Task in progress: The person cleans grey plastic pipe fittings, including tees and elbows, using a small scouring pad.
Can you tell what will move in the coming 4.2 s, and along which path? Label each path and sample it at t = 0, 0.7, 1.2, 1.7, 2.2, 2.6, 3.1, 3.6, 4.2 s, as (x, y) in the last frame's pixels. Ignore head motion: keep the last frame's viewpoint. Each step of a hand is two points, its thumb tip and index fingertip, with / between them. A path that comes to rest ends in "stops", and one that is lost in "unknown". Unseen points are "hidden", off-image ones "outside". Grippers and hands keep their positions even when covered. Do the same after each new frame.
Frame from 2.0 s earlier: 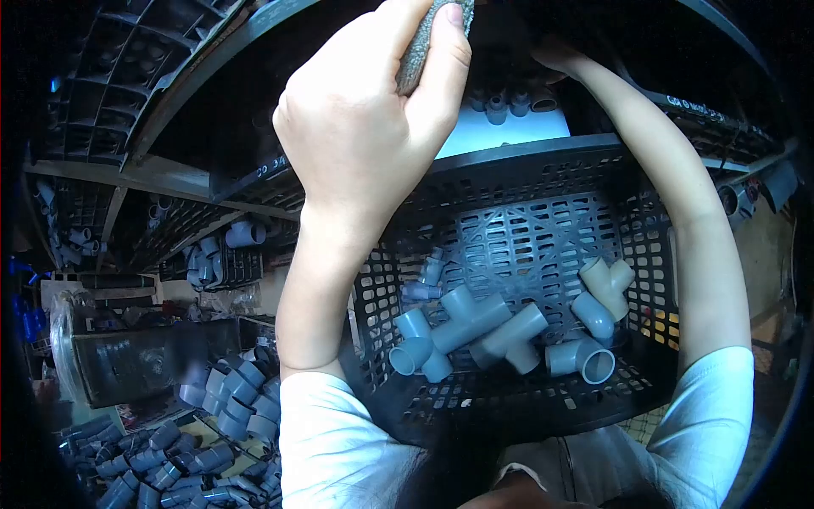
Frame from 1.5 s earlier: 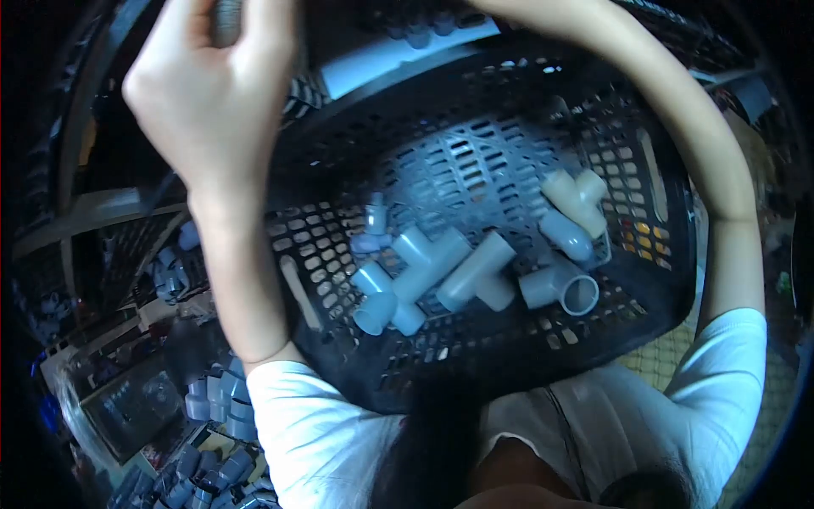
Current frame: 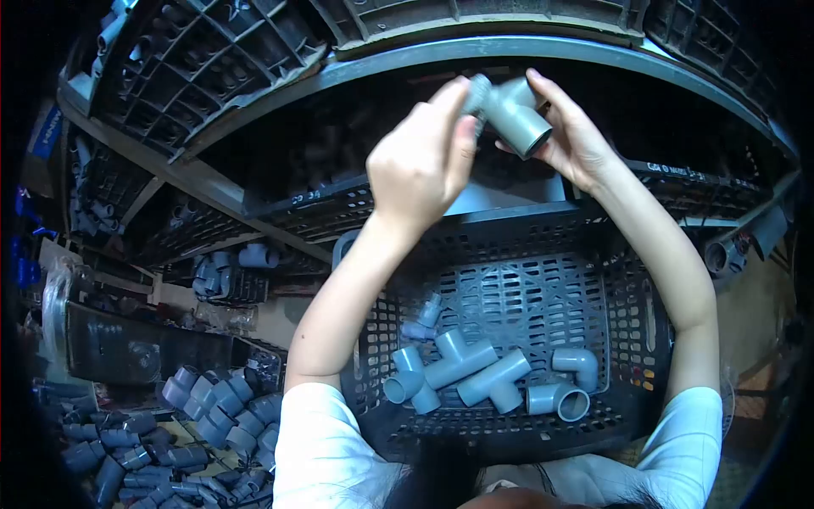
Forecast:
grey-green scouring pad: (476, 97) (521, 138) (513, 137) (548, 172) (507, 129) (490, 117) (525, 138) (516, 125) (506, 128)
beige-grey plastic tee fitting: (513, 115) (537, 154) (536, 158) (524, 149) (535, 158) (532, 155) (537, 154) (547, 147) (532, 155)
left hand: (471, 121)/(467, 90) (511, 158)/(524, 132) (512, 158)/(521, 132) (534, 188)/(552, 162) (508, 157)/(517, 125) (495, 138)/(495, 109) (524, 171)/(535, 141) (511, 156)/(522, 127) (495, 152)/(504, 135)
right hand: (535, 78)/(511, 88) (565, 113)/(529, 128) (564, 116)/(529, 125) (564, 121)/(530, 125) (573, 115)/(529, 126) (567, 115)/(526, 128) (573, 117)/(534, 115) (574, 111)/(542, 105) (537, 148)/(521, 123)

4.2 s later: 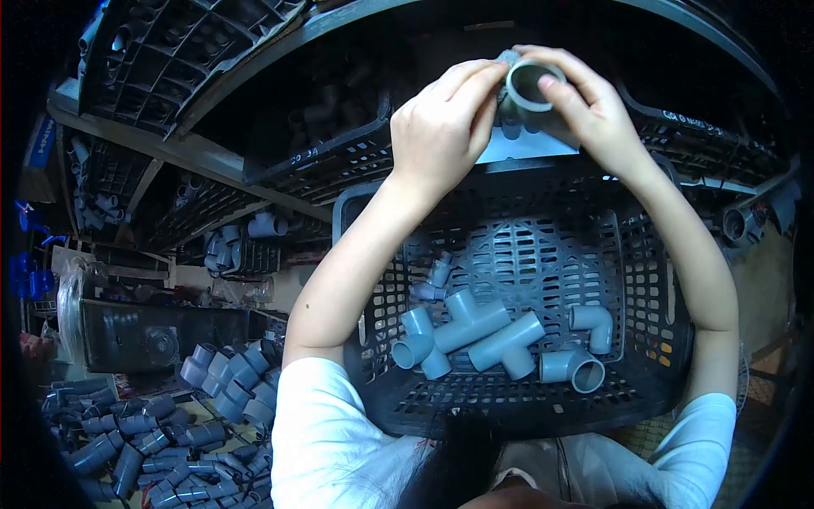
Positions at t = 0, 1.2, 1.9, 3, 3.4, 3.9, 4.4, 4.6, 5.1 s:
grey-green scouring pad: (505, 66) (532, 89) (541, 93) (568, 136) (560, 124) (540, 87) (484, 58) (486, 55) (494, 67)
beige-grey plastic tee fitting: (535, 92) (545, 103) (540, 85) (529, 92) (527, 85) (558, 94) (539, 108) (545, 97) (549, 99)
left hand: (495, 92)/(503, 74) (521, 117)/(541, 86) (524, 121)/(557, 104) (540, 152)/(578, 146) (529, 148)/(568, 130) (516, 110)/(534, 83) (483, 83)/(485, 56) (483, 80)/(487, 54) (495, 87)/(500, 59)
right hand: (541, 86)/(522, 62) (569, 64)/(528, 76) (570, 51)/(533, 59) (562, 66)/(518, 63) (551, 63)/(540, 62) (565, 61)/(544, 64) (522, 132)/(526, 63) (517, 142)/(533, 56) (518, 145)/(533, 62)

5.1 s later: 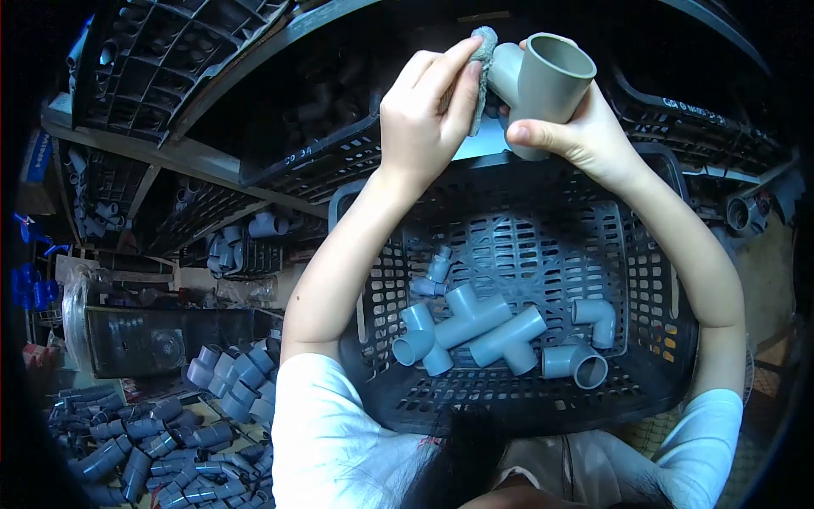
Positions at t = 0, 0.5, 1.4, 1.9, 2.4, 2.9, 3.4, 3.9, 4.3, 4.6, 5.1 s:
grey-green scouring pad: (482, 57) (502, 90) (554, 105) (577, 113) (533, 67) (521, 68) (554, 108) (553, 106) (539, 88) (581, 139) (546, 98)
beige-grey plastic tee fitting: (542, 89) (549, 65) (549, 79) (556, 80) (553, 99) (541, 93) (536, 88) (546, 95) (552, 98) (540, 104) (544, 102)
left hand: (485, 78)/(488, 49) (509, 92)/(495, 51) (528, 120)/(550, 96) (531, 125)/(574, 104) (513, 99)/(545, 70) (506, 102)/(542, 74) (514, 121)/(559, 100) (524, 128)/(565, 104) (514, 112)/(550, 84) (545, 149)/(577, 124) (528, 118)/(550, 88)
right hand: (510, 137)/(525, 50) (513, 129)/(538, 27) (572, 40)/(525, 61) (573, 38)/(536, 61) (562, 47)/(531, 69) (555, 47)/(530, 68) (549, 46)/(522, 50) (549, 51)/(544, 47) (556, 48)/(556, 33) (546, 59)/(545, 34) (546, 64)/(541, 38)

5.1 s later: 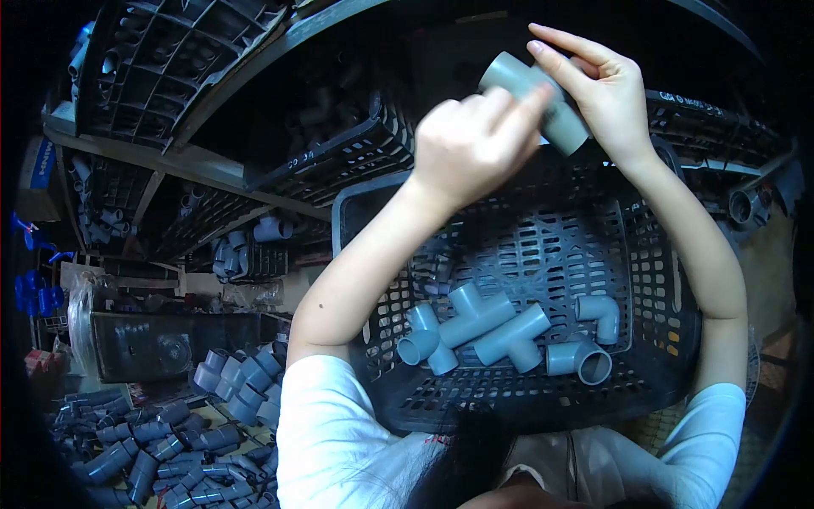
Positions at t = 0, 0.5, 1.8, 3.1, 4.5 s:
grey-green scouring pad: (541, 95) (503, 68) (564, 132) (517, 91) (490, 53)
beige-grey plastic tee fitting: (539, 99) (546, 106) (521, 86) (530, 76) (545, 64)
left hand: (524, 116)/(543, 85) (488, 87)/(511, 59) (535, 138)/(570, 126) (508, 117)/(542, 92) (469, 76)/(497, 54)
right hand: (540, 62)/(534, 37) (547, 51)/(540, 29) (535, 49)/(505, 80) (528, 51)/(510, 79) (557, 33)/(522, 54)

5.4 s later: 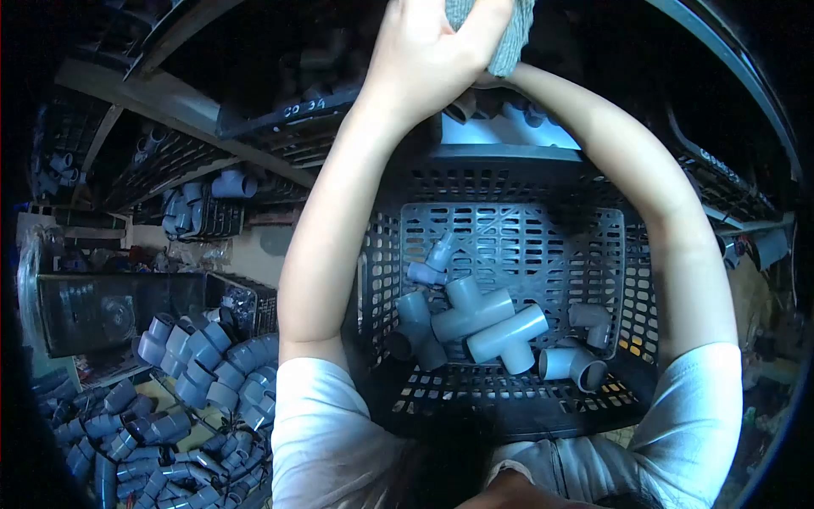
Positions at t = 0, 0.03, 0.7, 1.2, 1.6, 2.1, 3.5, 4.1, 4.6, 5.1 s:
grey-green scouring pad: (499, 28) (504, 31) (563, 90) (584, 143) (570, 185) (549, 160) (633, 78) (631, 103) (620, 68) (656, 135)
blue-grey plastic tee fitting: (507, 336) (507, 336) (507, 336) (507, 336) (507, 336) (507, 340) (652, 118) (648, 111) (653, 97) (660, 154)
left hand: outside outside (585, 116)/(551, 52) (564, 124)/(574, 115) (598, 148)/(582, 97) (601, 119)/(589, 96) (601, 142)/(661, 116) (596, 145)/(665, 125) (570, 109)/(636, 69) (610, 145)/(671, 131)
right hand: (430, 68)/(435, 75) (428, 64)/(433, 71) (596, 94)/(579, 83) (621, 136)/(603, 110) (624, 142)/(623, 116) (539, 342)/(513, 313) (633, 170)/(628, 107) (635, 173)/(631, 97) (648, 151)/(656, 102) (708, 120)/(632, 97)

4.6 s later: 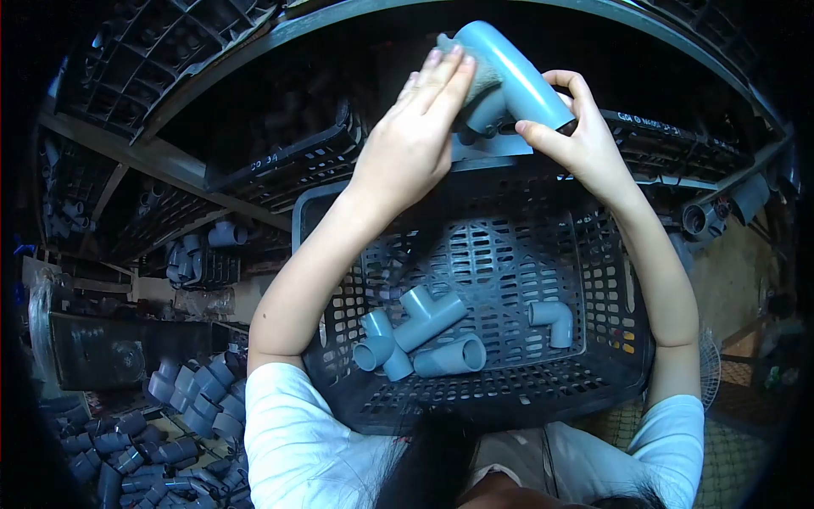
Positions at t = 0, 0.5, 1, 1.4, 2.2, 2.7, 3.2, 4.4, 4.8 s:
grey-green scouring pad: (468, 70) (518, 114) (537, 137) (529, 141) (537, 107) (525, 152) (487, 62) (521, 117) (548, 152)
blue-grey plastic tee fitting: (511, 81) (534, 130) (544, 114) (548, 120) (541, 115) (563, 110) (548, 114) (544, 153) (543, 139)
left hand: (440, 121)/(478, 65) (481, 138)/(528, 103) (494, 162)/(549, 130) (480, 152)/(537, 112) (478, 143)/(534, 93) (489, 157)/(535, 133) (480, 109)/(490, 57) (526, 169)/(542, 130) (524, 173)/(560, 143)
right hand: (516, 130)/(537, 85) (563, 75)/(514, 90) (588, 71)/(521, 84) (576, 71)/(531, 87) (552, 55)/(521, 67) (549, 40)/(496, 72) (543, 54)/(496, 77) (519, 72)/(475, 82) (532, 62)/(488, 85)

